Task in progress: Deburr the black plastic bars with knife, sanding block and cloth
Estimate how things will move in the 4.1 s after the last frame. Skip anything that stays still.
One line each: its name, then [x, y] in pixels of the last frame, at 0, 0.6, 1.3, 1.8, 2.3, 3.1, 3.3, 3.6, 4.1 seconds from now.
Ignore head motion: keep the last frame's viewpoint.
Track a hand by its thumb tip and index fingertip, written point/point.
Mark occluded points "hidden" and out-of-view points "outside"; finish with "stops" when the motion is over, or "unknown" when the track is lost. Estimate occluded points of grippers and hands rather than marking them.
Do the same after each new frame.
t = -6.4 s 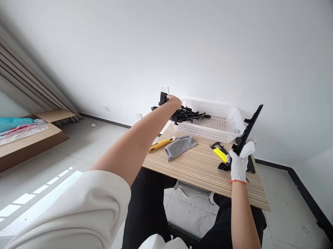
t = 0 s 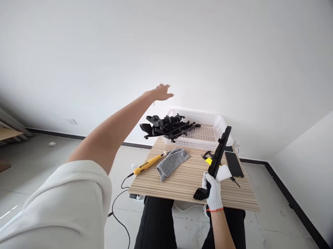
long black plastic bar: [217, 159] [199, 164] [198, 154] [196, 151] [194, 149] stops
white and grey sanding block: [224, 173] [216, 173] [207, 173] [202, 171] [202, 167] [202, 161] [199, 164] [197, 162] [206, 159]
left hand: [174, 97]/[168, 90] [202, 194]/[198, 178] [196, 172]/[197, 170] [193, 168]/[195, 168] [192, 167]/[194, 168] [193, 167]/[196, 167] [193, 167]/[196, 167] stops

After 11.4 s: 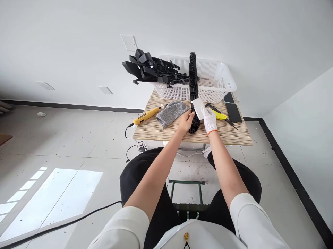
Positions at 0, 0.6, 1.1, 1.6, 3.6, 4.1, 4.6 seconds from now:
white and grey sanding block: [199, 109] [201, 107] [193, 108] [200, 113] [206, 108] [203, 109] [200, 110]
right hand: [202, 106]/[203, 113] [201, 107]/[201, 112] [196, 116]/[199, 108] [200, 113]/[207, 108] [204, 107]/[202, 109] [203, 107]/[201, 112] [201, 108]/[199, 112]

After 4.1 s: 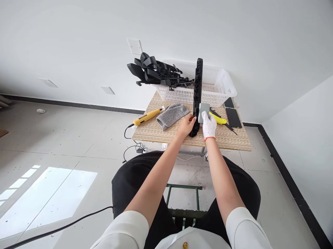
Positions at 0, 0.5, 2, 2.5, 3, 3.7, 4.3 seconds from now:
long black plastic bar: [197, 97] [198, 100] [197, 99] [197, 100] [196, 101] [194, 104] [195, 106]
white and grey sanding block: [204, 113] [200, 114] [201, 114] [204, 114] [205, 113] [197, 114] [201, 109]
right hand: [203, 111]/[201, 116] [201, 112]/[199, 116] [202, 113]/[201, 118] [205, 111]/[203, 116] [205, 112]/[203, 115] [196, 119]/[201, 109] [200, 112]/[205, 104]

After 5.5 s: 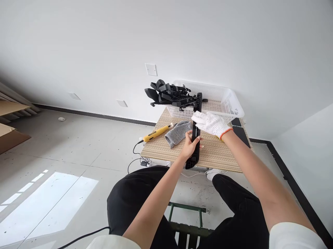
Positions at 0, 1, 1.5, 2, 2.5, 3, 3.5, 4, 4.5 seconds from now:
white and grey sanding block: [199, 118] [196, 121] [194, 121] [194, 121] [194, 120] [195, 119] [192, 119] [191, 122] [209, 119]
right hand: [198, 125]/[190, 120] [198, 120]/[195, 115] [195, 120]/[195, 121] unknown

